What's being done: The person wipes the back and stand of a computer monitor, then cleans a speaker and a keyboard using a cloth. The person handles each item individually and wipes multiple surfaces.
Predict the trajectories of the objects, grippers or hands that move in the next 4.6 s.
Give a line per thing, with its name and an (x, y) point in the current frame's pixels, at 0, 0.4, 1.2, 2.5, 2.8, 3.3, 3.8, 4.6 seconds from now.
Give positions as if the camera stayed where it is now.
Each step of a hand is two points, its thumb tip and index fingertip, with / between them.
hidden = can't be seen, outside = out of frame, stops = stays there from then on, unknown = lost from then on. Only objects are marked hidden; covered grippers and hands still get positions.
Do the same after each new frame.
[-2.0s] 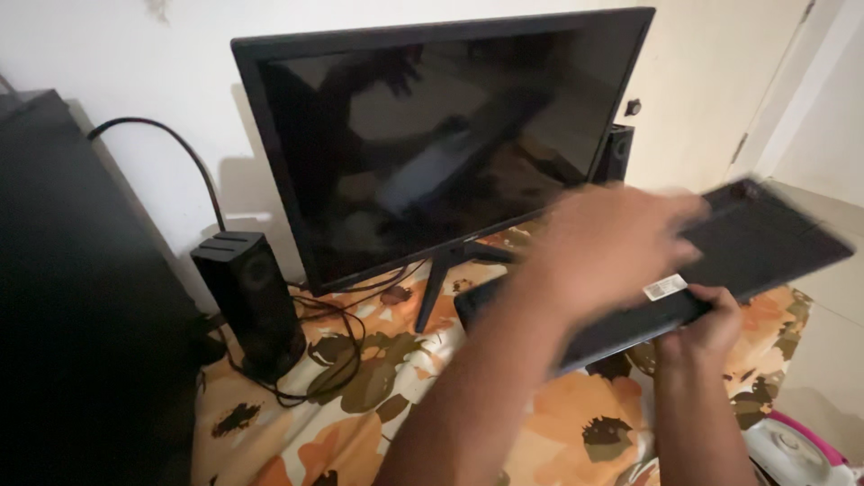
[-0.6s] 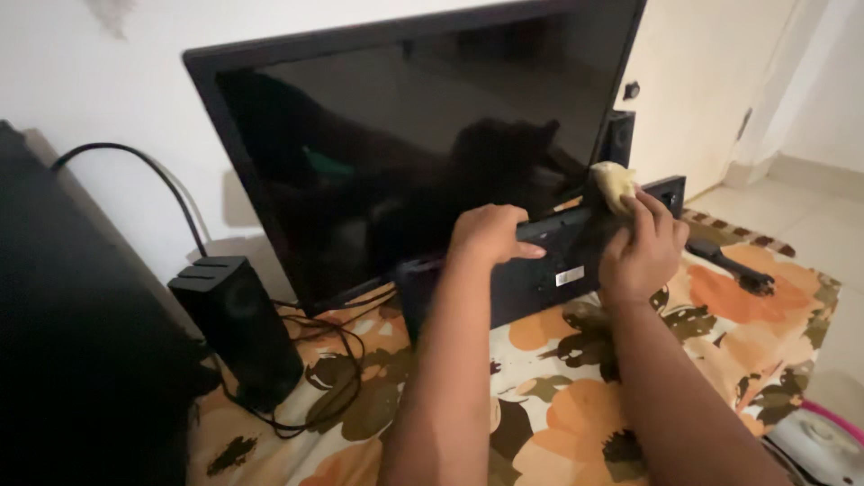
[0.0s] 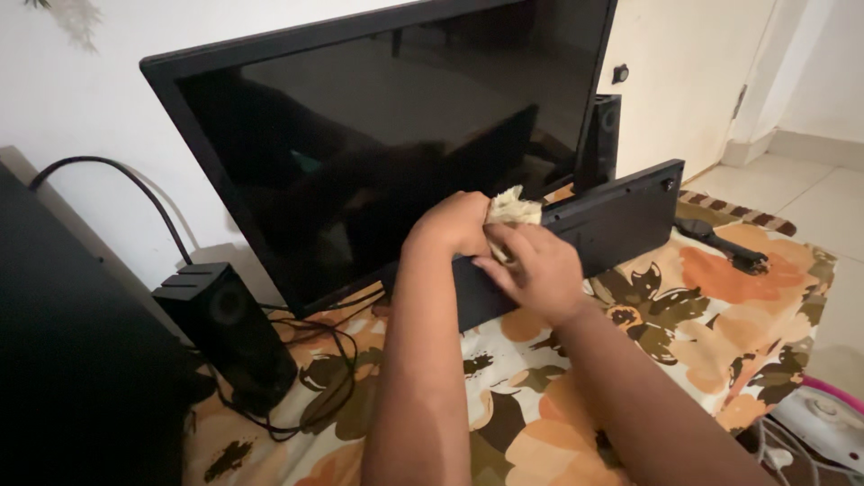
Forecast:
black keyboard: (551, 246) (537, 254) (540, 258) (540, 258) (538, 260) (537, 252) (540, 253) (522, 256)
pale yellow cloth: (513, 213) (643, 178) (645, 178) (530, 217) (663, 182) (488, 249) (468, 267) (551, 241)
left hand: (484, 259)/(488, 227) (489, 269)/(514, 225) (497, 273)/(521, 228) (504, 254)/(506, 230) (508, 256)/(519, 225) (518, 183)/(497, 219) (517, 240)/(505, 224) (484, 238)/(495, 219)
right hand: (479, 261)/(490, 229) (618, 196)/(627, 182) (633, 192)/(638, 175) (536, 248)/(533, 221) (641, 202)/(661, 182) (488, 289)/(467, 261) (461, 324)/(441, 306) (550, 253)/(549, 224)

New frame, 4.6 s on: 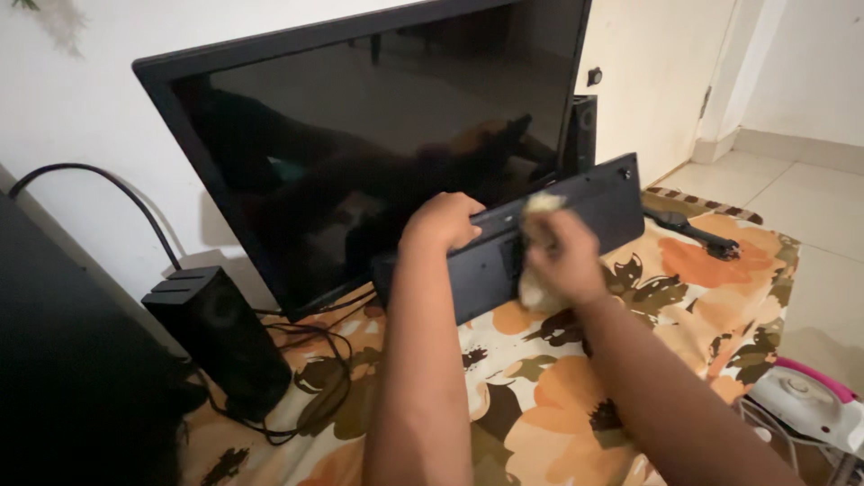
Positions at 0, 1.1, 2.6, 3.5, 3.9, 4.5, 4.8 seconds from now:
pale yellow cloth: (540, 236) (552, 180) (544, 185) (580, 200) (530, 189) (616, 200) (619, 169)
left hand: (476, 236)/(486, 216) (480, 229)/(477, 219) (481, 240)/(479, 217) (478, 244)/(472, 222) (481, 243)/(476, 221) (490, 250)/(486, 225) (491, 250)/(490, 228)
right hand: (540, 248)/(538, 220) (564, 245)/(548, 185) (567, 252)/(550, 191) (584, 254)/(571, 200) (558, 255)/(535, 203) (605, 231)/(614, 196) (622, 206)/(623, 164)

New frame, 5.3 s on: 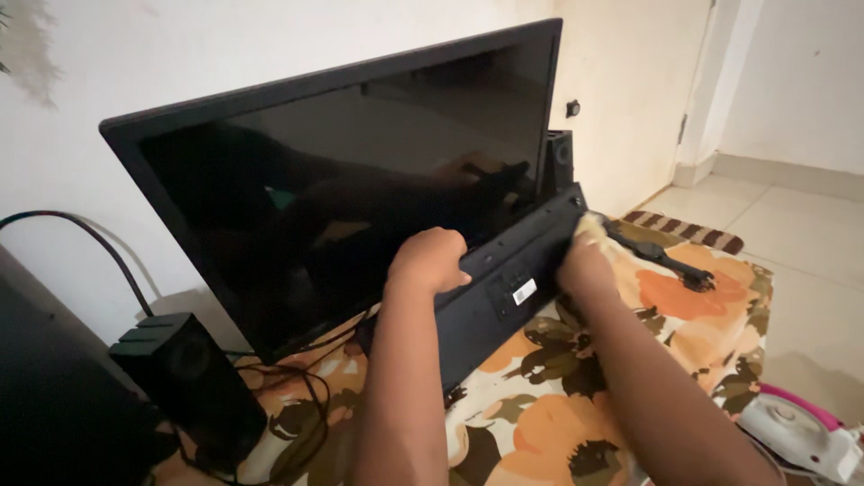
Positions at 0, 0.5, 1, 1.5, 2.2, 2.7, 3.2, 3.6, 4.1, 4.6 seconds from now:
pale yellow cloth: (590, 229) (455, 330) (581, 238) (466, 222) (491, 255) (487, 241) (487, 234) (411, 319) (476, 270) hidden
left hand: (463, 282)/(454, 267) (458, 282)/(446, 268) (466, 284)/(455, 268) (469, 277)/(460, 259) (479, 291)/(475, 262) (458, 311)/(457, 280) (453, 291)/(457, 265) (432, 274)/(440, 254) stops
right hand: (576, 267)/(590, 235) (458, 391)/(450, 336) (555, 277)/(576, 235) (490, 264)/(472, 229) (511, 262)/(490, 238) (505, 248)/(502, 231) (507, 253)/(501, 228) (423, 360)/(414, 342) (469, 304)/(468, 276) (437, 375)/(414, 370)

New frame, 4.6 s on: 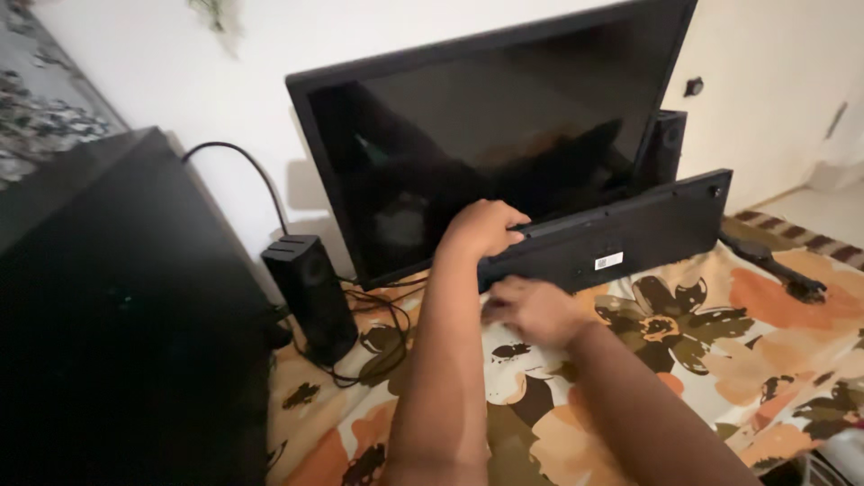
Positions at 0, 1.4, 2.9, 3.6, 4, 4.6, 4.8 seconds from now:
black keyboard: (581, 246) (612, 250) (630, 256) (625, 256) (637, 254) stops
pale yellow cloth: hidden (622, 213) (604, 240) (669, 221) (578, 254) (582, 260) (607, 251)
left hand: (522, 238)/(529, 218) (485, 282)/(471, 262) (503, 307)/(502, 261) (506, 306)/(504, 262) (510, 309)/(506, 262) (513, 307)/(506, 268) (520, 300)/(510, 272)
right hand: (511, 327)/(491, 318) (649, 223)/(631, 210) (621, 262)/(603, 229) (676, 250)/(669, 216) (613, 276)/(587, 239) (617, 283)/(584, 244) (632, 280)/(612, 234)

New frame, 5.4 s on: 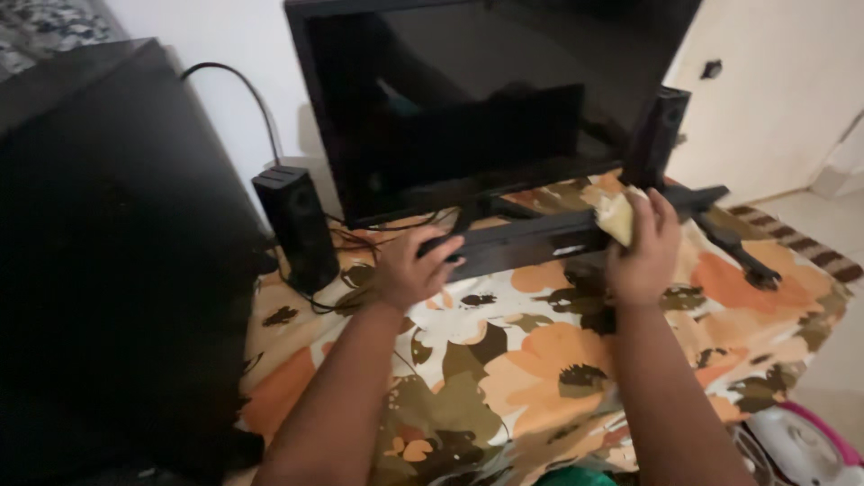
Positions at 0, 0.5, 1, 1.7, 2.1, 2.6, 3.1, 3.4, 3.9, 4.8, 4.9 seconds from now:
black keyboard: (567, 235) (531, 245) (546, 241) (552, 244) (555, 251) (548, 280) (537, 294) (535, 291) (530, 286) (522, 305) (513, 306)
pale yellow cloth: (617, 216) (575, 222) (613, 219) (634, 223) (603, 237) (609, 281) (657, 309) (686, 298) (644, 267) (718, 179) (700, 155)
left hand: (458, 258)/(459, 240) (441, 261)/(426, 247) (489, 260)/(516, 222) (485, 272)/(514, 232) (491, 290)/(506, 252) (501, 323)/(507, 304) (495, 346)/(504, 306) (486, 338)/(498, 300) (495, 310)/(487, 280) (653, 280)/(635, 234) (652, 285)/(635, 245)
right hand: (621, 241)/(629, 193) (590, 247)/(591, 200) (625, 246)/(632, 192) (627, 243)/(646, 198) (605, 245)/(612, 221) (612, 291)/(620, 264) (655, 298)/(653, 292) (684, 290)/(695, 269) (657, 291)/(659, 271) (697, 156)/(718, 147) (678, 143)/(706, 130)

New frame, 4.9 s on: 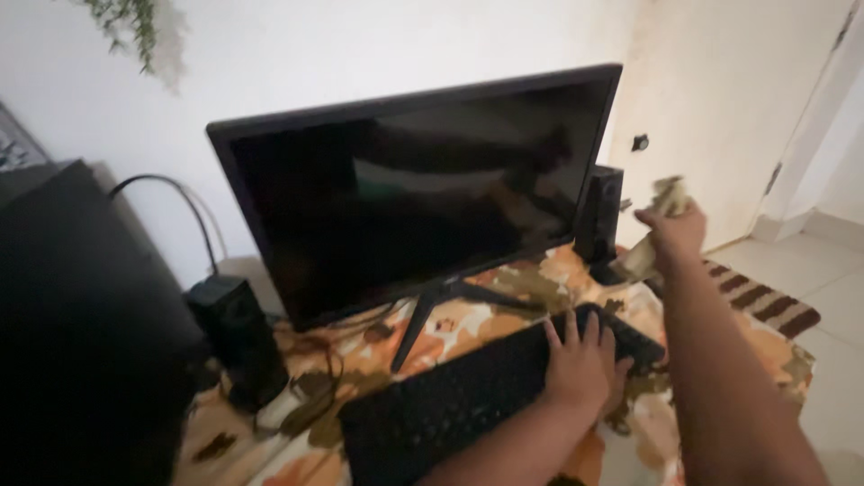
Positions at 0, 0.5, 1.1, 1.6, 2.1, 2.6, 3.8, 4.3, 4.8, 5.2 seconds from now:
pale yellow cloth: (657, 227) (606, 221) (688, 250) (524, 257) (610, 285) (582, 278) (567, 286) (555, 283) (547, 283) (561, 284)
black speaker: (599, 213) (601, 208) (677, 202) (514, 260) (527, 274) (538, 293) (539, 279) stops
left hand: (630, 367)/(607, 324) (617, 387)/(613, 349) (629, 384)/(610, 324) (539, 312)/(500, 243) (545, 278)/(496, 251) (524, 271)/(522, 249) (554, 294)/(506, 247) (555, 302)/(504, 251) stops
right hand: (634, 216)/(659, 202) (588, 217)/(621, 195) (669, 204)/(718, 193) (498, 277)/(546, 240) (647, 251)/(657, 242) (605, 260)/(582, 271) (559, 265)/(571, 254) (554, 271)/(562, 261) (545, 276)/(556, 265) (555, 268)/(568, 262)

